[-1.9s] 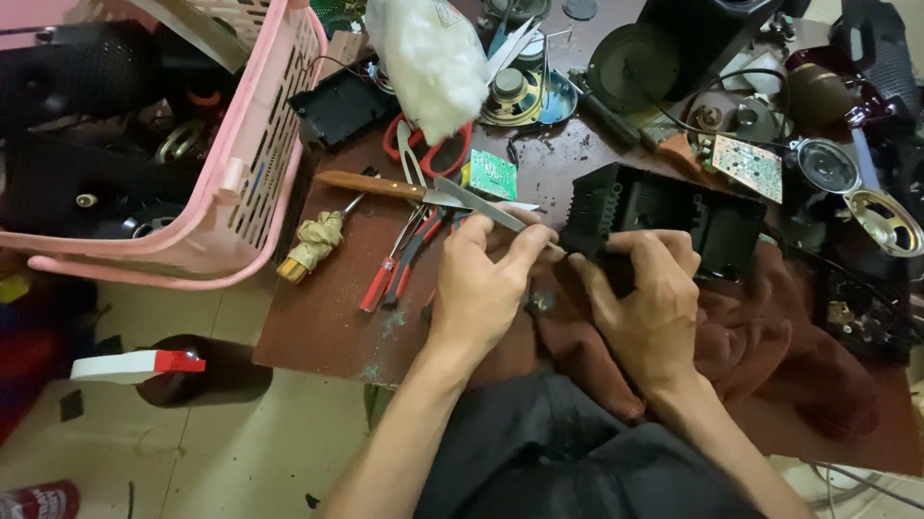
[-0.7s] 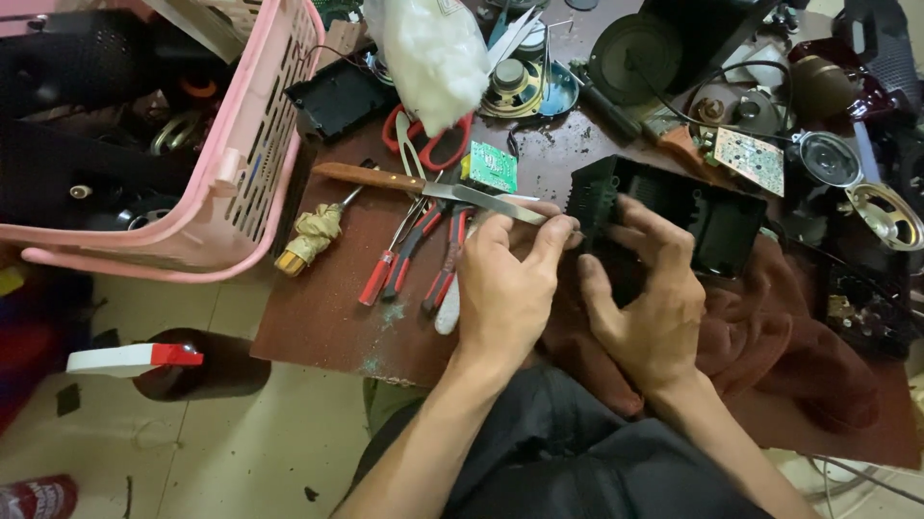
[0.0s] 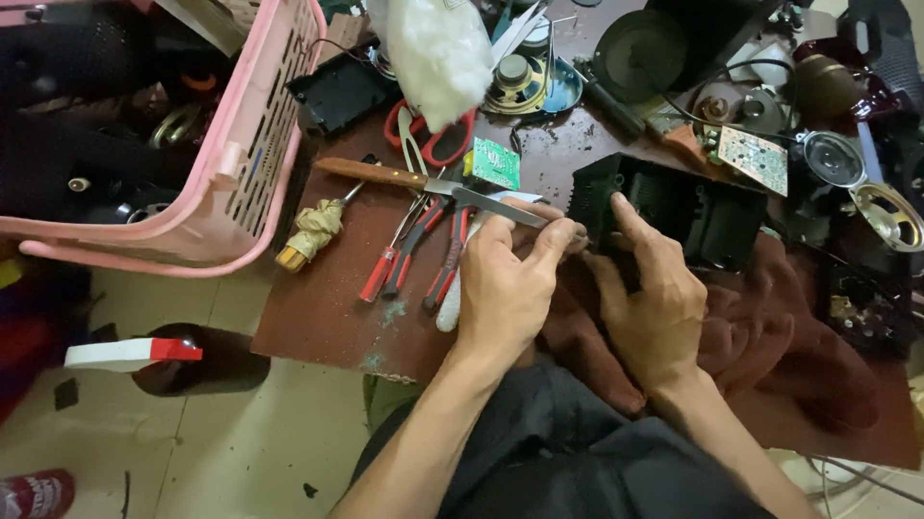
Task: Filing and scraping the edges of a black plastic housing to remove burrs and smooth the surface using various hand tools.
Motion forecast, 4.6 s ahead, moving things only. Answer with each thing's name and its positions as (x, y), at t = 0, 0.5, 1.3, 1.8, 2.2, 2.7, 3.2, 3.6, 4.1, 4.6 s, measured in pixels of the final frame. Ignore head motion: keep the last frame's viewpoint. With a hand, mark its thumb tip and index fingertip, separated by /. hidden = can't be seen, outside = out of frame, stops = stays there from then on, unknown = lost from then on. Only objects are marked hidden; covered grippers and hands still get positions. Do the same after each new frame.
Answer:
pointed steel tweezers: (513, 213) (515, 209) (529, 199) (525, 206) (529, 271) (523, 272) (521, 272) (525, 277) (544, 282) (531, 268)
left hand: (575, 224)/(568, 224) (578, 226)/(570, 227) (581, 225)/(575, 224) (581, 222)/(573, 221) (595, 250)/(585, 261) (580, 249)/(572, 263) (573, 247)/(568, 261) (579, 250)/(570, 264) (599, 249)/(591, 264) (582, 235)/(573, 253)

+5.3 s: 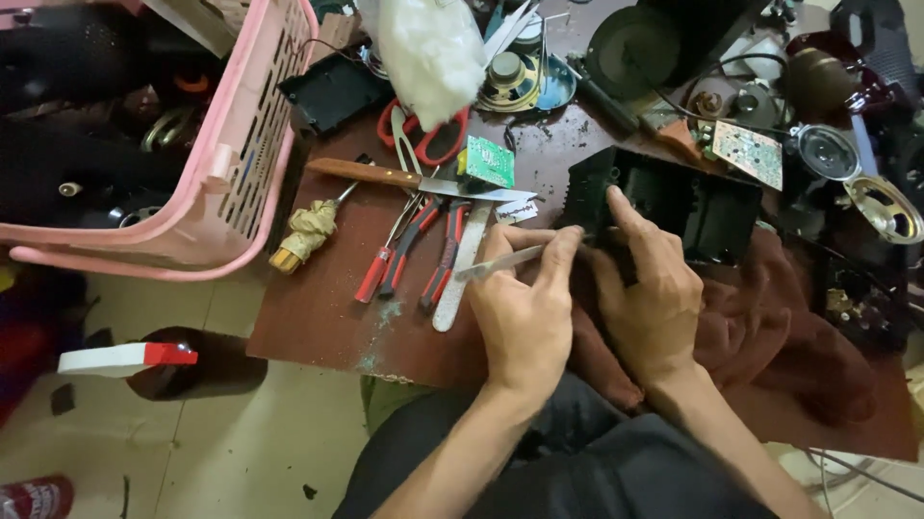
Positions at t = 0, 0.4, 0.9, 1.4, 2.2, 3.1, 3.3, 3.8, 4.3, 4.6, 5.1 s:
pointed steel tweezers: (513, 259) (507, 252) (525, 252) (537, 268) (536, 240) (539, 259) (539, 259) hidden hidden hidden hidden
wooden-handled knife: (419, 182) (419, 182) (419, 182) (419, 182) (419, 182) (410, 173) (414, 186) (487, 287) (508, 286) (537, 283) (550, 270)
left hand: (581, 231)/(567, 250) (572, 225)/(559, 242) (583, 228)/(566, 247) (580, 237)/(571, 252) (548, 235)/(534, 249) (472, 195)/(448, 173) (473, 194)/(462, 184) (537, 239)/(524, 244) (555, 240)/(544, 252) (575, 229)/(564, 252) (565, 216)/(564, 233)
right hand: (594, 248)/(611, 190) (590, 249)/(611, 194) (592, 249)/(612, 194) (595, 250)/(611, 192) (583, 238)/(618, 182) (595, 224)/(613, 220) (592, 225)/(610, 224) (588, 224)/(603, 224) (588, 224)/(599, 229) (591, 220)/(602, 226) (597, 225)/(603, 226)

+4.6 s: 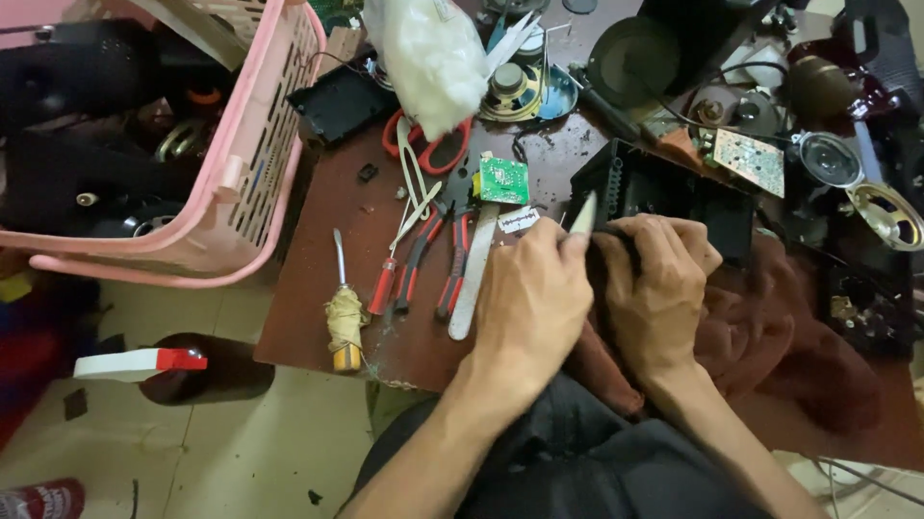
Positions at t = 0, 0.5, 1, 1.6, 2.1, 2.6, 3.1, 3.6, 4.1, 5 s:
wooden-handled knife: (540, 293) (550, 280) (550, 293) (543, 298) (554, 291) (545, 294) (544, 294) (548, 295) (558, 291) (574, 282)
left hand: (579, 239)/(569, 260) (569, 226)/(569, 241) (583, 235)/(585, 250) (568, 238)/(570, 250) (584, 231)/(587, 247) (568, 232)/(577, 248) (569, 230)/(573, 243) (575, 231)/(578, 243) (579, 228)/(587, 246) (610, 234)/(606, 245)
right hand: (596, 229)/(607, 235) (602, 233)/(608, 235) (598, 233)/(605, 234) (593, 230)/(602, 235) (601, 229)/(609, 231) (597, 229)/(607, 232) (595, 231)/(605, 234) (597, 233)/(603, 238) (604, 229)/(615, 231) (617, 233)/(622, 227)

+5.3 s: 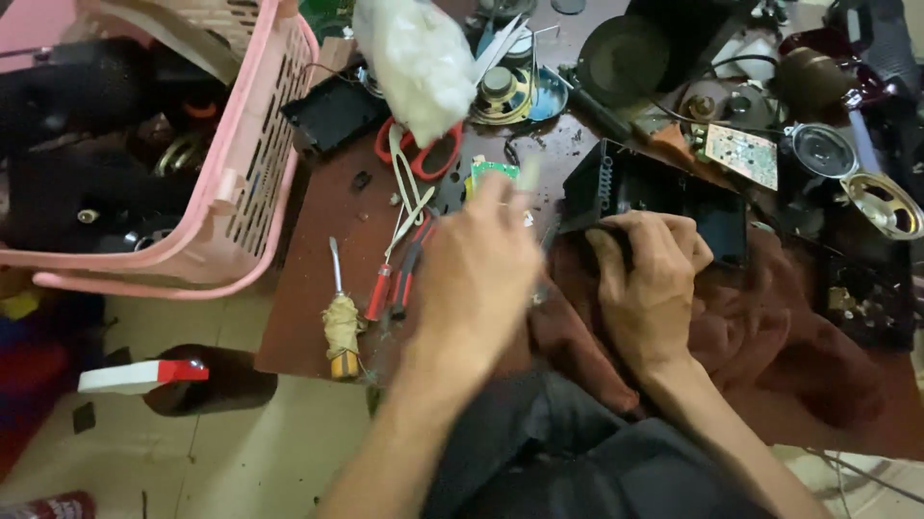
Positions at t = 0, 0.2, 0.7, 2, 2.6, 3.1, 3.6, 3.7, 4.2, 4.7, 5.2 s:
wooden-handled knife: (476, 252) (408, 249) (414, 269) stops
flat rounded metal file: (467, 273) (467, 273) (475, 268) (582, 247) (566, 258) (576, 258) (579, 263) (561, 259) (560, 259) (569, 254) (569, 255)
left hand: (511, 203)/(521, 206) (444, 191)/(443, 185) (493, 297)/(480, 271) (602, 289)/(578, 231) (568, 289)/(563, 245) (587, 299)/(582, 271) (583, 304)/(575, 262) (565, 289)/(564, 225) (564, 296)/(573, 275) (571, 287)/(575, 264) (572, 284)/(576, 264)
right hand: (589, 229)/(601, 230) (583, 230)/(604, 226) (590, 226)/(605, 226) (594, 245)/(606, 223) (601, 238)/(607, 227) (598, 238)/(606, 228) (603, 238)/(611, 228) (603, 243)/(610, 231) (601, 242)/(607, 230) (604, 240)/(609, 230) (599, 225)/(607, 227)

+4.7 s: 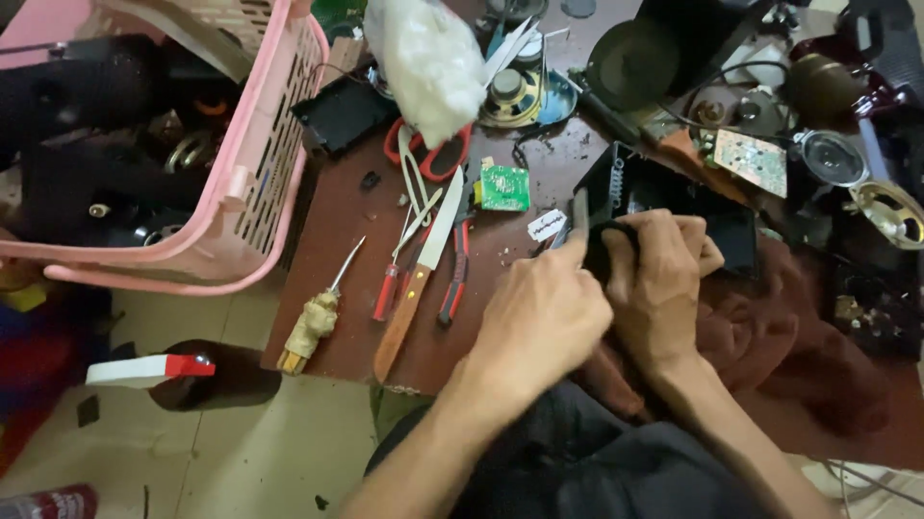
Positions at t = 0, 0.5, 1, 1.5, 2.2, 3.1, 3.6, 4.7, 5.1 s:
flat rounded metal file: (576, 252) (577, 254) (571, 256) (569, 255) (585, 242) (590, 258) (568, 257) (597, 246) (589, 252)
left hand: (578, 286)/(581, 264) (579, 283)/(582, 263) (574, 289)/(570, 225) (574, 290)/(583, 266) (589, 273)/(588, 269) (588, 299)/(595, 299) (569, 282)/(576, 252) (602, 273)/(600, 284) (591, 268)/(595, 275)

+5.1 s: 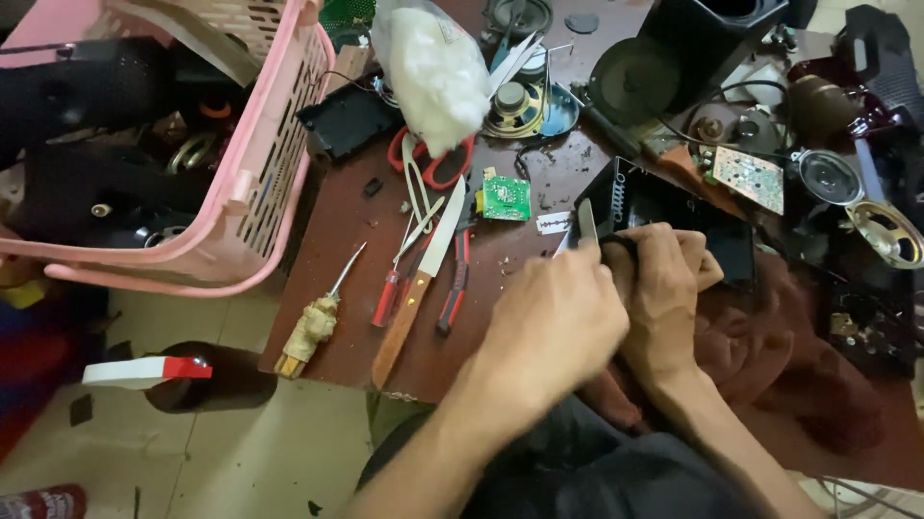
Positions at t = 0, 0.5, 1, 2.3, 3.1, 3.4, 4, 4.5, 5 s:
black plastic housing: (666, 223) (662, 223) (663, 226) (683, 247) (711, 245) (692, 243) (686, 249) (685, 259) (686, 258)
flat rounded metal file: (592, 259) (574, 268) (572, 268) (506, 223) (531, 243) (509, 255) stops
small slim metal tweezers: (422, 228) (422, 228) (422, 228) (422, 228) (422, 228) (424, 216) (428, 196) (574, 195) (576, 216)
left hand: (595, 276)/(598, 283) (579, 286)/(586, 294) (574, 285)/(571, 298) (509, 249)/(516, 187) (575, 293)/(562, 295) (423, 224)/(422, 209) (437, 219)/(426, 220) (602, 203)/(592, 190) (612, 227)/(604, 208)
right hand: (603, 238)/(614, 245) (605, 234)/(616, 244) (611, 253)/(618, 241) (644, 269)/(667, 269) (642, 234)/(638, 189) (621, 224)/(626, 195) (604, 258)/(636, 184) (604, 246)/(645, 187) (604, 243)/(643, 189)

